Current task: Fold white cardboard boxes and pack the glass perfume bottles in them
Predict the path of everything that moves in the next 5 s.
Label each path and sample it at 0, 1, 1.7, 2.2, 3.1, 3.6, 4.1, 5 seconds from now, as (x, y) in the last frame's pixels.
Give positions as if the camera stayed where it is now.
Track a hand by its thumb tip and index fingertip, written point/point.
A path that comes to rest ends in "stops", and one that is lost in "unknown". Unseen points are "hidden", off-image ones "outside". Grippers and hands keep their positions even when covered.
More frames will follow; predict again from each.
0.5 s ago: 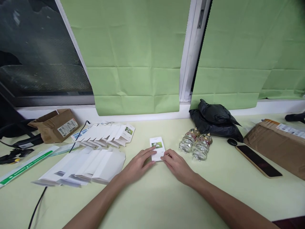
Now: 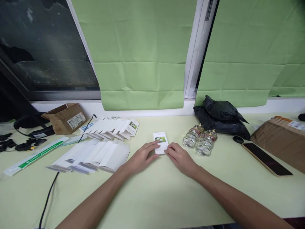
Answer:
white cardboard box with green flower picture: (161, 142) (160, 143) (160, 147) (162, 148) (160, 149) (160, 150) (162, 149) (163, 149)
left hand: (158, 155)/(161, 146) (157, 153)/(161, 147) (157, 151)/(150, 133) (162, 158)/(151, 130) (157, 149)/(151, 142) (153, 147)/(156, 144) (154, 148)/(158, 144) (156, 147)/(158, 146)
right hand: (170, 153)/(165, 154) (168, 151)/(164, 143) (166, 156)/(166, 141) (169, 153)/(168, 138) (174, 149)/(169, 146) (170, 150)/(167, 151) (176, 146)/(168, 143) (172, 147)/(168, 148)

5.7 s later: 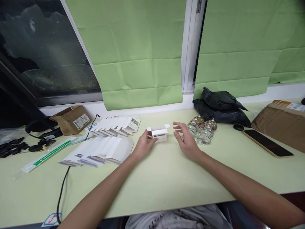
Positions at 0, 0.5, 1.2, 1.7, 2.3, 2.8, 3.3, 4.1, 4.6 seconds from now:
white cardboard box with green flower picture: (134, 123) (134, 123) (134, 123) (134, 123) (134, 123) (135, 123) (141, 121) (175, 155) (164, 152)
left hand: (157, 138)/(154, 133) (158, 140)/(153, 132) (156, 139)/(150, 129) (156, 139)/(151, 130) (153, 141)/(150, 130) (136, 129)/(134, 125) (147, 125)/(140, 121) (170, 174)/(175, 152) (162, 158)/(164, 150)
right hand: (177, 133)/(174, 124) (187, 126)/(184, 120) (194, 130)/(189, 126) (191, 129)/(185, 124) (189, 128)/(185, 122) (179, 133)/(175, 130) (182, 135)/(174, 131) (180, 134)/(176, 132) (174, 136)/(174, 139)

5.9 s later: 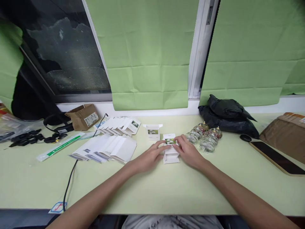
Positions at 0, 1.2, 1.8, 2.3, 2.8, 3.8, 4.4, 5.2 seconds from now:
white cardboard box with green flower picture: (170, 148) (169, 148) (169, 146) (169, 144) (168, 144) (171, 155) (168, 153) (161, 156)
left hand: (163, 156)/(170, 148) (162, 161)/(171, 148) (168, 157)/(171, 148) (166, 152)/(172, 147) (166, 153)/(171, 148) (165, 150)/(161, 139) (163, 149)/(159, 144) (161, 144)/(160, 143)
right hand: (175, 144)/(173, 142) (179, 155)/(171, 144) (174, 153)/(175, 153) (172, 152)/(171, 149) (172, 150)/(171, 148) (174, 144)/(174, 140) (173, 147)/(170, 144) (172, 154)/(172, 155)

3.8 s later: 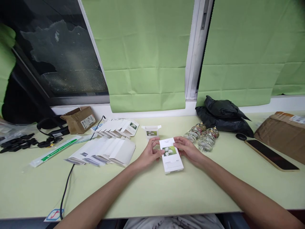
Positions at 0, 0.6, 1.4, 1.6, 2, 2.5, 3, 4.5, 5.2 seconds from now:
white cardboard box with green flower picture: (171, 155) (168, 154) (161, 157) (162, 154) (170, 153) (171, 154) (166, 152) (174, 134) (173, 134)
left hand: (164, 150)/(160, 140) (163, 150)/(159, 145) (160, 145)/(160, 144) (157, 142)/(160, 144) (159, 144)/(161, 147) (161, 147)/(164, 144) (155, 148)/(163, 147) (156, 145)/(153, 142) (155, 145)/(154, 143)
right hand: (174, 144)/(173, 141) (173, 147)/(170, 145) (172, 154)/(172, 155) (173, 149)/(175, 152) (176, 144)/(173, 145) (176, 142)/(175, 144) (172, 150)/(169, 150) (180, 133)/(175, 131) (176, 136)/(175, 127)

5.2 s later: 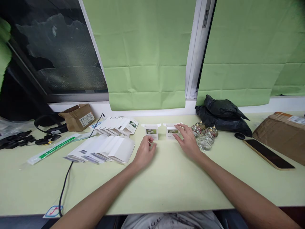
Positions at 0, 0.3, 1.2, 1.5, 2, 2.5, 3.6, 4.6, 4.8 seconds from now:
plain white cardboard insert: (125, 150) (125, 150) (164, 159) (165, 158) (164, 147) (163, 145) (164, 143) (167, 148) (168, 151)
left hand: (155, 143)/(153, 141) (148, 144)/(148, 146) (162, 154)/(155, 157) (163, 154)/(156, 157) (161, 146)/(153, 146) (155, 140)/(153, 139) (158, 142)/(155, 138) (166, 154)/(170, 152) (167, 156)/(171, 156)
right hand: (175, 134)/(174, 126) (178, 135)/(177, 126) (169, 152)/(169, 153) (169, 150)/(169, 146) (172, 144)/(172, 134) (172, 146)/(170, 135) (170, 150)/(166, 145) (172, 146)/(170, 150) (174, 142)/(173, 151)

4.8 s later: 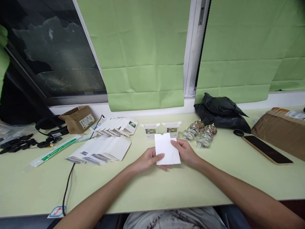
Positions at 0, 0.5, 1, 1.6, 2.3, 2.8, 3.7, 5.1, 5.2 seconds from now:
white cardboard box with green flower picture: (151, 131) (151, 131) (151, 131) (151, 131) (151, 131) (151, 131) (152, 133) (162, 144) (162, 144)
plain white cardboard insert: (167, 149) (165, 144) (164, 149) (163, 143) (162, 144) (163, 143) (171, 134) (170, 139) (170, 139)
left hand: (166, 155)/(170, 154) (164, 149)/(165, 153) (160, 146)/(164, 154) (162, 147)/(161, 141) (157, 147)/(159, 141) (158, 147)/(158, 139) (149, 137)/(148, 134) (154, 144)/(159, 134) (154, 144)/(159, 134)
right hand: (172, 141)/(172, 149) (171, 142)/(168, 143) (171, 143)/(167, 149) (172, 143)/(168, 144) (172, 147)/(167, 138) (171, 148)/(168, 141) (178, 139)/(180, 130) (176, 143)/(175, 134) (176, 143)/(176, 135)

